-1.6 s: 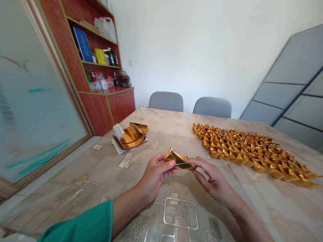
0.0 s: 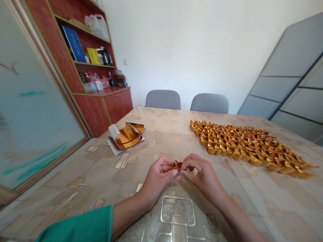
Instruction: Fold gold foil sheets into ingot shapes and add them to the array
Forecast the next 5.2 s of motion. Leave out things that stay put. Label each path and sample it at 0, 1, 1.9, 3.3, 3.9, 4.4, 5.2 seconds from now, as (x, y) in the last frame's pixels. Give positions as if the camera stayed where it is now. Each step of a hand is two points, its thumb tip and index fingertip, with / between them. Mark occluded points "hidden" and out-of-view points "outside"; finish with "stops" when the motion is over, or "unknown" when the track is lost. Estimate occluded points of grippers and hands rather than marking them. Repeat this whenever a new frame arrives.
left hand: (182, 170)/(173, 167) (179, 167)/(173, 166) (179, 167)/(176, 164) (178, 166)/(175, 161) (178, 166)/(174, 163) (178, 165)/(173, 162) (176, 163)/(171, 161)
right hand: (180, 170)/(183, 176) (182, 165)/(187, 169) (183, 171)/(185, 173) (179, 170)/(185, 172) (181, 170)/(185, 171) (175, 172)/(181, 173) (179, 164)/(181, 172)

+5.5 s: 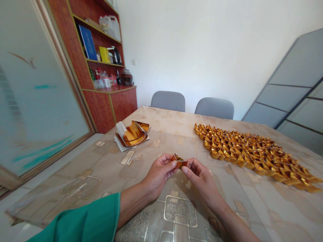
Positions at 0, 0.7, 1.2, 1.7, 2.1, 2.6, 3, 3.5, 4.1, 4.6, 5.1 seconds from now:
folded gold foil ingot: (180, 161) (181, 162) (180, 162) (184, 173) (187, 177) (183, 161) (184, 163) (183, 168) (182, 163) (184, 160) (183, 163)
left hand: (180, 162)/(175, 161) (182, 164)/(177, 162) (181, 164)/(175, 163) (186, 172)/(181, 169) (187, 172)/(184, 173) (181, 163)/(176, 163) (182, 165)/(177, 163) (182, 163)/(178, 165) (182, 167)/(178, 162) (182, 164)/(178, 166) (182, 164)/(177, 163)
right hand: (184, 166)/(185, 170) (181, 167)/(187, 176) (183, 166)/(185, 176) (182, 168)/(185, 169) (185, 165)/(187, 172) (186, 164)/(190, 173) (189, 162)/(192, 171) (189, 161)/(191, 174) (186, 166)/(190, 171) (187, 162)/(189, 166) (182, 169)/(185, 171)

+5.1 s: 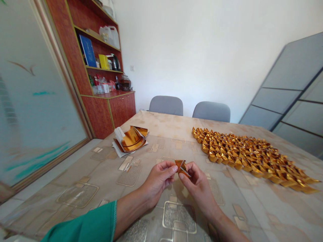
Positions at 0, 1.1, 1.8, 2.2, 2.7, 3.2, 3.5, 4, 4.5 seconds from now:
folded gold foil ingot: (181, 167) (186, 184) (185, 183) (182, 180) (183, 183) (183, 182) (183, 183) (180, 178) (180, 177)
left hand: (180, 168)/(175, 168) (183, 180)/(181, 180) (179, 178)/(176, 176) (180, 175)/(178, 172) (181, 177)/(180, 173) (185, 180)/(180, 174) (184, 179)/(179, 173) (182, 173)/(177, 170) (182, 182)/(178, 170)
right hand: (180, 173)/(183, 176) (190, 175)/(193, 189) (189, 175)/(187, 179) (187, 172)/(185, 178) (190, 172)/(195, 186) (188, 173)/(190, 183) (188, 172)/(192, 182) (185, 171)/(183, 177) (184, 171)/(184, 179)

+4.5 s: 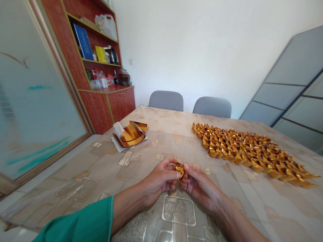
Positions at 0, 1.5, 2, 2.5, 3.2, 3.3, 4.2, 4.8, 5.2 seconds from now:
folded gold foil ingot: (180, 172) (177, 172) (177, 169) (176, 169) (178, 170) (178, 171) (177, 171) (182, 167) (176, 160)
left hand: (183, 176)/(178, 165) (181, 167)/(180, 164) (181, 168)/(179, 166) (181, 169)/(179, 167) (178, 169)/(178, 164) (179, 169)/(179, 165) (180, 169)/(180, 166) (180, 168)/(180, 162) (176, 162)/(173, 156)
right hand: (184, 166)/(184, 173) (183, 174)/(177, 172) (183, 171)/(177, 171) (181, 171)/(176, 169) (184, 174)/(178, 170) (184, 173)/(178, 171) (183, 172)/(177, 170) (188, 169)/(184, 170) (186, 164)/(182, 159)

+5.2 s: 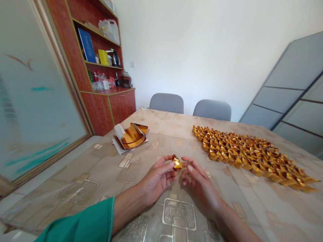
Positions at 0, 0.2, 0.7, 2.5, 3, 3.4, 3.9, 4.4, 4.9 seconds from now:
folded gold foil ingot: (177, 163) (178, 165) (193, 163) hidden hidden hidden hidden hidden hidden
gold foil sheet with white back: (131, 135) (131, 135) (131, 135) (132, 136) (127, 134) (127, 133) (126, 133) (174, 156) (182, 161)
left hand: (177, 165)/(174, 159) (178, 165)/(172, 160) (177, 163)/(174, 161) (134, 137)/(140, 134) (136, 144)/(133, 139) (134, 142)/(131, 140) (129, 134)/(129, 136) (175, 168)/(178, 165) (172, 165)/(174, 161)
right hand: (187, 167)/(182, 162) (179, 175)/(180, 160) (196, 165)/(193, 161) (248, 151)/(247, 147) (191, 161)/(189, 159) (191, 163)/(188, 162) (189, 163)/(187, 164) (190, 163)/(179, 158) (194, 166)/(186, 162)

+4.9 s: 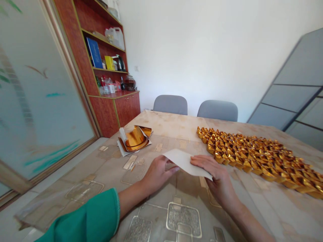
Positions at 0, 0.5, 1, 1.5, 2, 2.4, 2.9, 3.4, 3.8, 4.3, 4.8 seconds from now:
gold foil sheet with white back: (186, 163) (191, 200) (189, 199) (188, 189) (187, 187) (187, 187) (186, 188) (186, 186) (186, 186) stops
left hand: (176, 168)/(177, 163) (180, 187)/(184, 184) (170, 195)/(178, 196) (174, 192)/(173, 192) (178, 187)/(178, 180) (174, 187)/(176, 179) (172, 186)/(176, 172) (172, 180)/(176, 171) (171, 179)/(176, 170) (196, 234)/(200, 194) (190, 235)/(199, 197)
right hand: (198, 169)/(190, 165) (201, 203)/(189, 199) (215, 222)/(192, 203) (204, 197)/(200, 201) (199, 187)/(201, 193) (199, 184)/(199, 190) (199, 183)/(201, 188) (199, 182)/(201, 188) (198, 181)/(201, 188) (199, 181)/(201, 186) (200, 178)/(199, 177)

